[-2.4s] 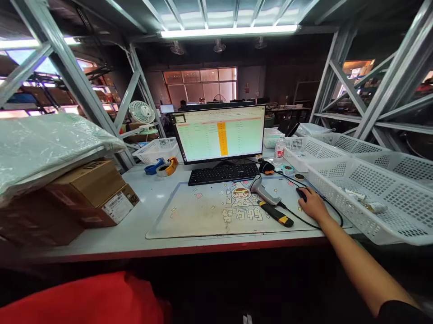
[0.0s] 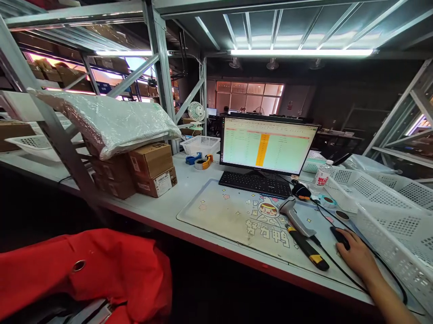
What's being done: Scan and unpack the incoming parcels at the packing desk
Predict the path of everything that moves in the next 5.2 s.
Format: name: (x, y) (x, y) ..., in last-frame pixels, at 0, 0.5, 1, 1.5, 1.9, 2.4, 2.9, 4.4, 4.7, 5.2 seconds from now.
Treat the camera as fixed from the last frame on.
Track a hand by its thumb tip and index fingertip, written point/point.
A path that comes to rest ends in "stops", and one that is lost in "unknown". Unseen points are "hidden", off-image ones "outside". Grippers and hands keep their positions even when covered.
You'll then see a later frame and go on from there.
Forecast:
grey barcode scanner: (294, 217) (294, 217) (294, 217) (294, 217) (292, 209) (284, 252) (292, 224) (292, 204) (297, 221) (297, 221)
black computer mouse: (340, 238) (339, 239) (341, 237) (340, 229) (348, 242) stops
black and yellow utility knife: (308, 248) (308, 248) (308, 248) (308, 248) (308, 248) (308, 248) (308, 248) (308, 248) (290, 236) (312, 240)
white printed cardboard box: hidden hidden hidden (241, 204) (243, 202) (244, 202) (244, 204) (223, 196) (228, 196) (241, 218)
right hand: (339, 241)/(336, 230) (339, 242)/(339, 228) (339, 242)/(340, 230) (329, 227)/(331, 216) (290, 219)/(295, 217) (300, 274)/(292, 264) (297, 237)/(297, 230) (276, 217)/(277, 213) (292, 240)/(289, 230) (305, 225)/(300, 217)

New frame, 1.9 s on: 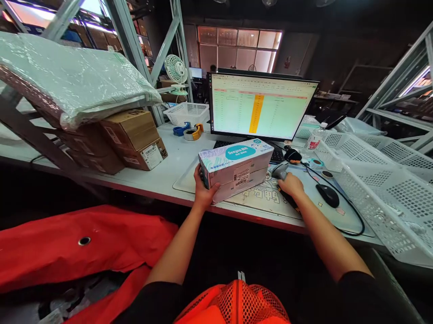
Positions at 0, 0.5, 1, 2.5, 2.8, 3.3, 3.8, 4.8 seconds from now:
grey barcode scanner: (282, 172) (274, 206) (282, 183) (284, 164) (291, 179) stops
black and yellow utility knife: (290, 199) (290, 199) (290, 199) (290, 199) (277, 192) (296, 196) (293, 197) (272, 170)
white printed cardboard box: (236, 168) (237, 168) (237, 170) (216, 165) (221, 164) (234, 183) (223, 175) (218, 176)
left hand: (220, 184)/(199, 164) (220, 185)/(199, 164) (219, 184)/(198, 165) (213, 181)/(187, 171) (217, 185)/(188, 170) (200, 195)/(201, 176) (185, 177)/(190, 164) (201, 156)/(201, 152)
right hand: (280, 180)/(284, 178) (286, 221)/(280, 215) (285, 194)/(285, 188) (267, 180)/(268, 176) (280, 197)/(278, 190) (293, 184)/(288, 178) (283, 179)/(282, 179) (251, 163)/(256, 167)

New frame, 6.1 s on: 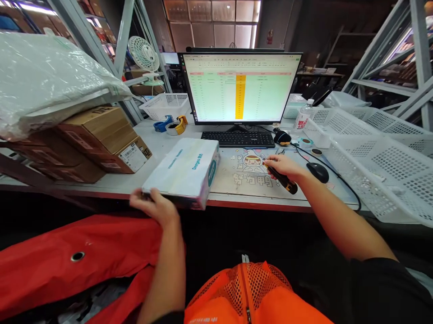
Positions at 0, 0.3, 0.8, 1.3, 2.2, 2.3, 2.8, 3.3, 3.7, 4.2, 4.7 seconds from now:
black and yellow utility knife: (282, 178) (275, 174) (262, 174) (263, 175) (266, 176) (268, 175) (271, 169) (274, 176) (285, 160) (178, 158) (253, 158)
white printed cardboard box: (184, 172) (205, 166) (207, 168) (208, 169) (215, 169) (218, 170) (219, 170) (220, 170) (221, 170) (226, 176) (224, 171)
left hand: (160, 190)/(145, 184) (256, 236)/(263, 226) (185, 154)/(178, 149) (184, 154)/(178, 150) (191, 159)/(183, 154) (195, 163)/(185, 156) (203, 179)/(187, 157) (204, 177)/(187, 158) (210, 183)/(204, 169) (211, 180)/(207, 173) (211, 181)/(208, 175)
right hand: (261, 163)/(265, 166) (258, 163)/(261, 162) (260, 176)/(260, 159) (263, 178)/(262, 178) (266, 177)/(267, 171) (267, 174)/(266, 164) (266, 164)/(260, 156) (269, 171)/(260, 164) (272, 161)/(274, 154) (194, 157)/(192, 155) (262, 159)/(260, 162)

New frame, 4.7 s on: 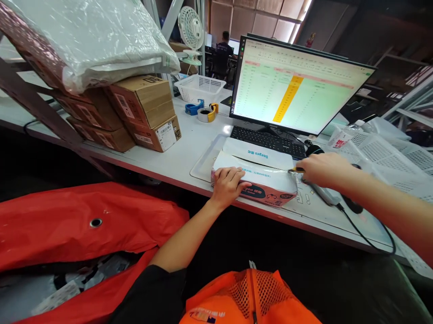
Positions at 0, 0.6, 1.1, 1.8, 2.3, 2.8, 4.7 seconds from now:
black and yellow utility knife: (304, 170) (309, 191) (313, 191) stops
white printed cardboard box: (256, 173) (257, 173) (260, 170) (258, 170) (267, 171) (263, 165) (242, 164)
left hand: (250, 182)/(244, 174) (248, 180)/(244, 174) (250, 183)/(246, 178) (266, 177)/(249, 180) (258, 180)/(250, 185) (244, 150)/(234, 149) (215, 164)/(203, 152)
right hand: (309, 172)/(304, 175) (295, 167)/(295, 163) (278, 134)/(276, 136) (272, 136)/(269, 140) (270, 149)/(265, 150) (324, 172)/(317, 173) outside

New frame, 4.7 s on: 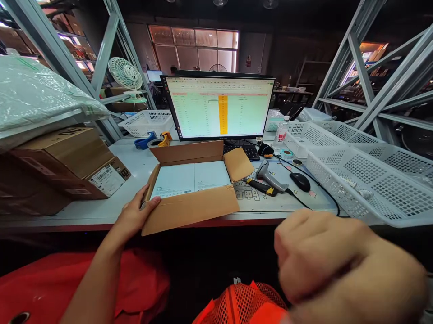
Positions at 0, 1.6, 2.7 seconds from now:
white printed cardboard box: (193, 184) (195, 186) (195, 171)
left hand: (158, 195)/(149, 185) (151, 197)/(148, 186) (143, 167)/(132, 167)
right hand: outside/(261, 315) (234, 278)/(203, 269) (238, 162)/(242, 163)

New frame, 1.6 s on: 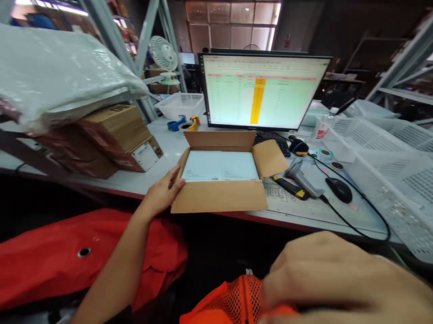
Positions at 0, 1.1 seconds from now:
white printed cardboard box: (221, 173) (221, 158)
left hand: (180, 177)/(178, 166) (174, 147)/(164, 145)
right hand: (283, 298)/(247, 277) (268, 155)/(272, 157)

